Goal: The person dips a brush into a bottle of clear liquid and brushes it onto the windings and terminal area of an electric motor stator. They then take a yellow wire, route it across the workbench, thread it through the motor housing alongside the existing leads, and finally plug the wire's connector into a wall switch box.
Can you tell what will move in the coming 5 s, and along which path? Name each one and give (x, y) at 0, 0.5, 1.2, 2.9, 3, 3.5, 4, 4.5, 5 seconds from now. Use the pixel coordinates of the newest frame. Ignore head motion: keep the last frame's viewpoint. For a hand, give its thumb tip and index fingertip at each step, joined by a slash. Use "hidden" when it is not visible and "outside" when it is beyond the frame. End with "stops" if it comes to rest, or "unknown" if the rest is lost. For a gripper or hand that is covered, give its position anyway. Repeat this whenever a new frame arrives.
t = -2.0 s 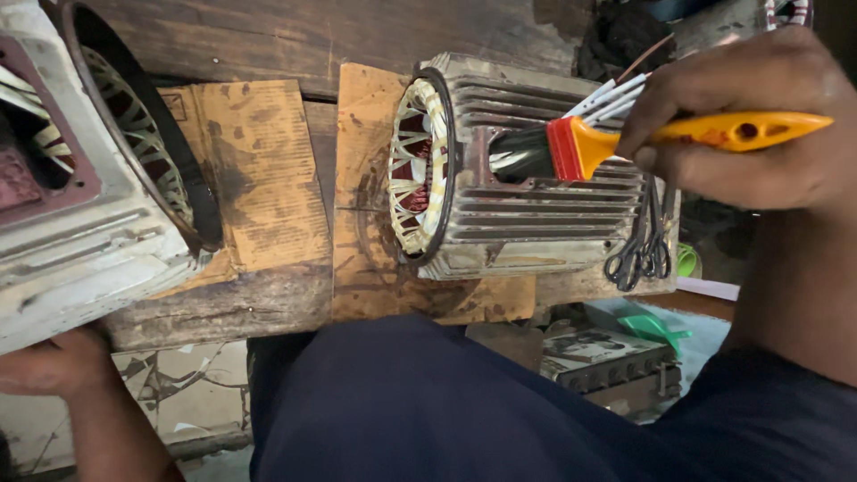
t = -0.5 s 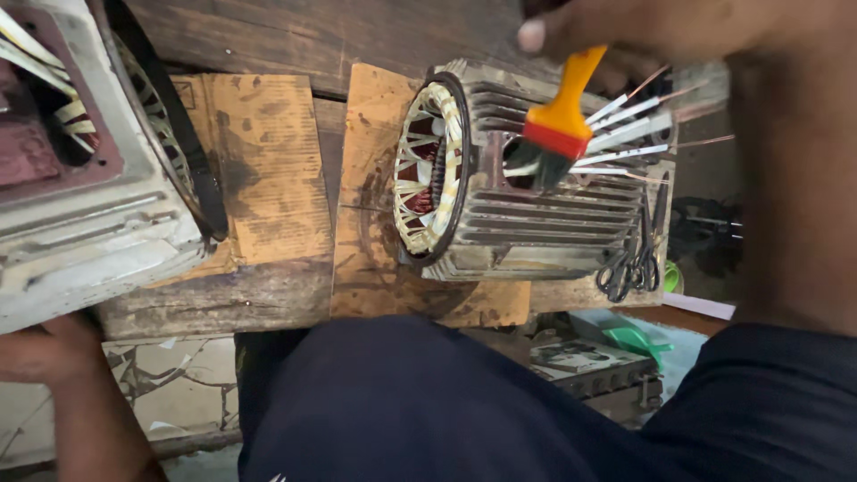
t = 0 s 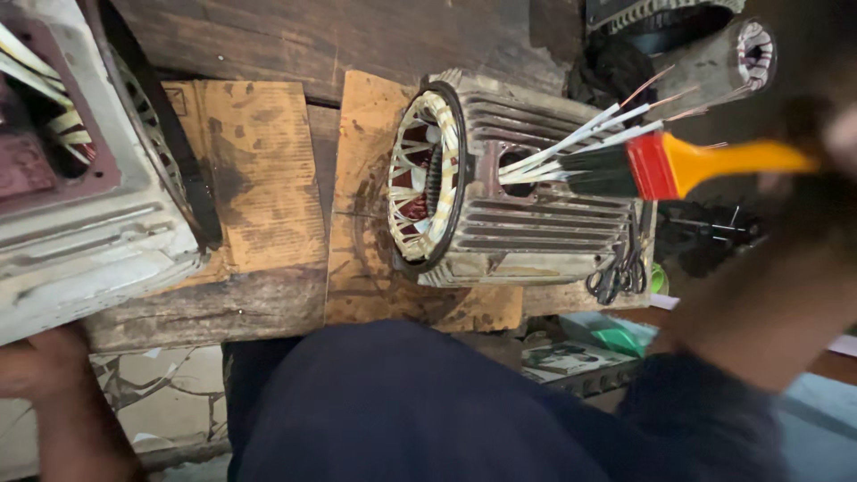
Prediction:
paintbrush with yellow handle and red band: (696, 165) (596, 220) (536, 173) hidden (381, 147) (146, 222) hidden outside outside
left hand: (20, 279)/(26, 261) outside outside outside outside outside unknown
right hand: (771, 98)/(742, 129) (723, 216)/(667, 218) (566, 178)/(565, 149) unknown

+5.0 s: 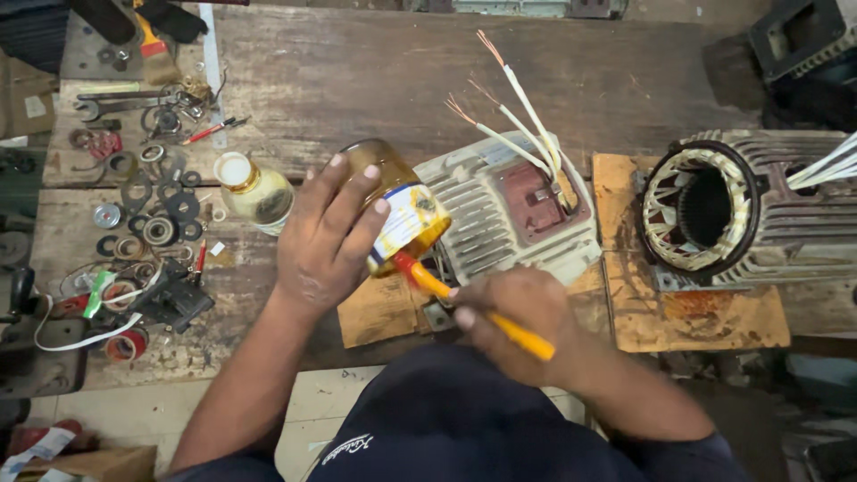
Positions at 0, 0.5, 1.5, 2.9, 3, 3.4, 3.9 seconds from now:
paintbrush with yellow handle and red band: (433, 284) (459, 285) (468, 256) (660, 200) (659, 199) (661, 218) (608, 228)
amber cut-off bottle cup: (391, 208) (415, 237) (438, 250) (393, 266) stops
bunch of three white motor leads: (522, 123) (522, 123) (522, 123) (522, 123) (522, 123) (518, 159) (517, 181)
left hand: (375, 216)/(380, 199) (415, 278)/(386, 192) (418, 268)/(417, 211) (351, 283)/(296, 257) (422, 234)/(419, 188) (505, 141)/(487, 147) (475, 193)/(464, 197)
right hand: (465, 314)/(460, 293) (481, 327)/(465, 301) (504, 248)/(493, 249) (711, 196)/(706, 199) (709, 200)/(703, 205) (701, 217)/(695, 220) (621, 249)/(634, 238)

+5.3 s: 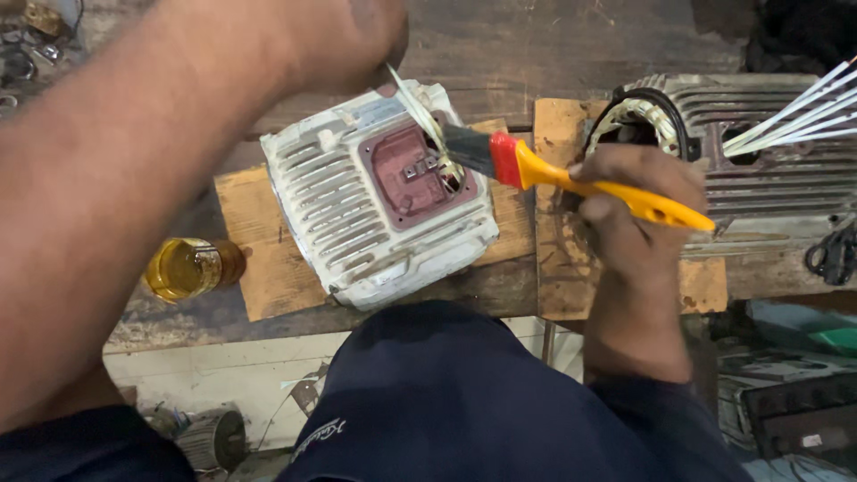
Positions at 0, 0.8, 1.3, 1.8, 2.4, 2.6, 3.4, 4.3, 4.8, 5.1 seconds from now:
paintbrush with yellow handle and red band: (542, 171) (480, 158) (467, 155) (471, 160) (471, 162) (539, 187) (466, 187) (448, 181) (492, 178) (463, 292)
bunch of three white motor leads: (410, 99) (444, 94) (465, 91) (461, 76) (461, 72) (451, 76) (457, 100) (454, 88) (453, 73) (430, 86)
right hand: (575, 186)/(576, 164) (482, 159)/(500, 162) (442, 189)/(468, 180) (490, 159)/(502, 165) (499, 170)/(512, 165) (590, 187)/(600, 176) (506, 177)/(515, 171) (507, 201)/(518, 193) (556, 197)/(569, 186) (559, 316)/(592, 299)

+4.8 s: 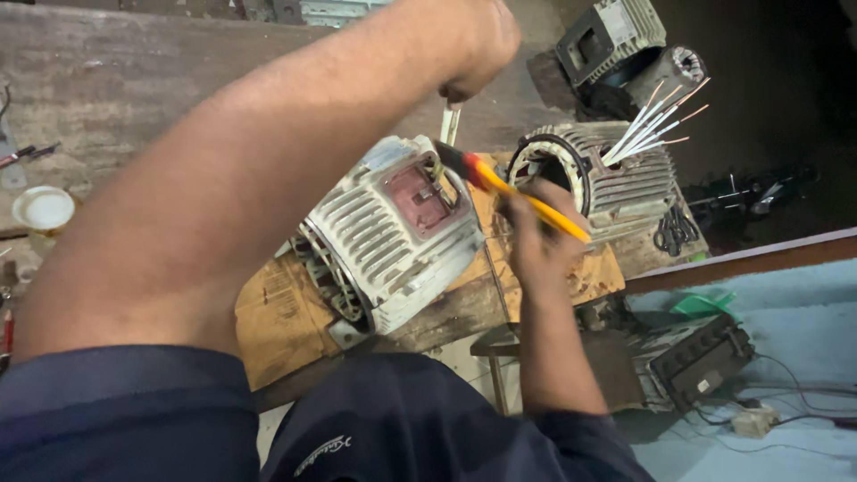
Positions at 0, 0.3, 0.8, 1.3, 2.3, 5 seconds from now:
paintbrush with yellow handle and red band: (495, 183) (523, 240) (191, 322) (130, 310) (130, 310) hidden
amber cut-off bottle cup: (194, 336) (194, 336) (194, 336) (111, 334) (144, 350) (144, 350)
bunch of three white motor leads: (450, 123) (429, 143) stops
right hand: (529, 196)/(535, 187) (573, 251)/(585, 239) (202, 316)/(201, 298) (341, 392)/(316, 350) (606, 366)/(602, 355) outside

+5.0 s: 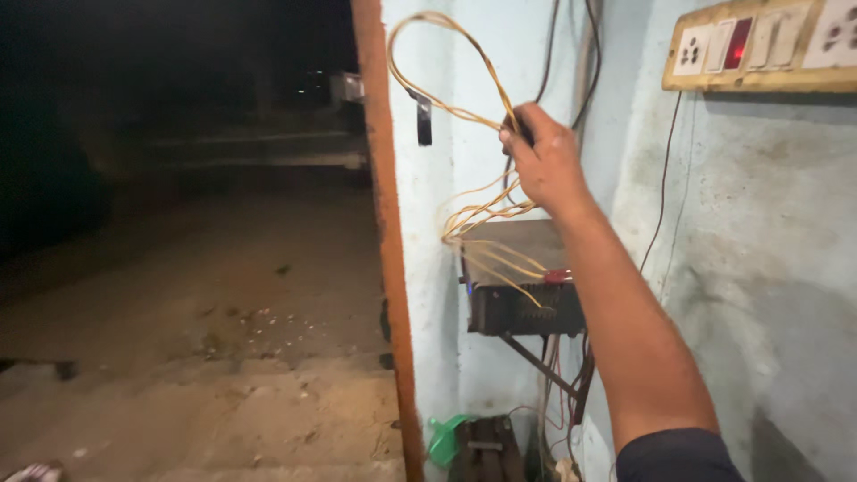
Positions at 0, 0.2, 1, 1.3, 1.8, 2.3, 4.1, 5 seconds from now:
yellow twisted wire with plug: (498, 167) (374, 224) hidden hidden outside outside hidden outside
right hand: (500, 130)/(504, 127) (412, 159)/(416, 154) outside outside unknown

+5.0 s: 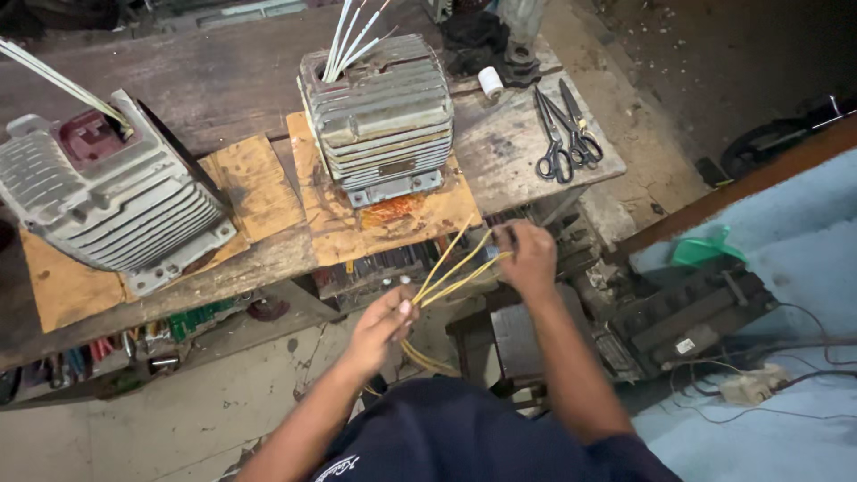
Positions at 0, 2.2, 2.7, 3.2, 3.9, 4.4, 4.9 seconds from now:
yellow twisted wire with plug: (435, 292) outside outside outside outside outside (747, 88)

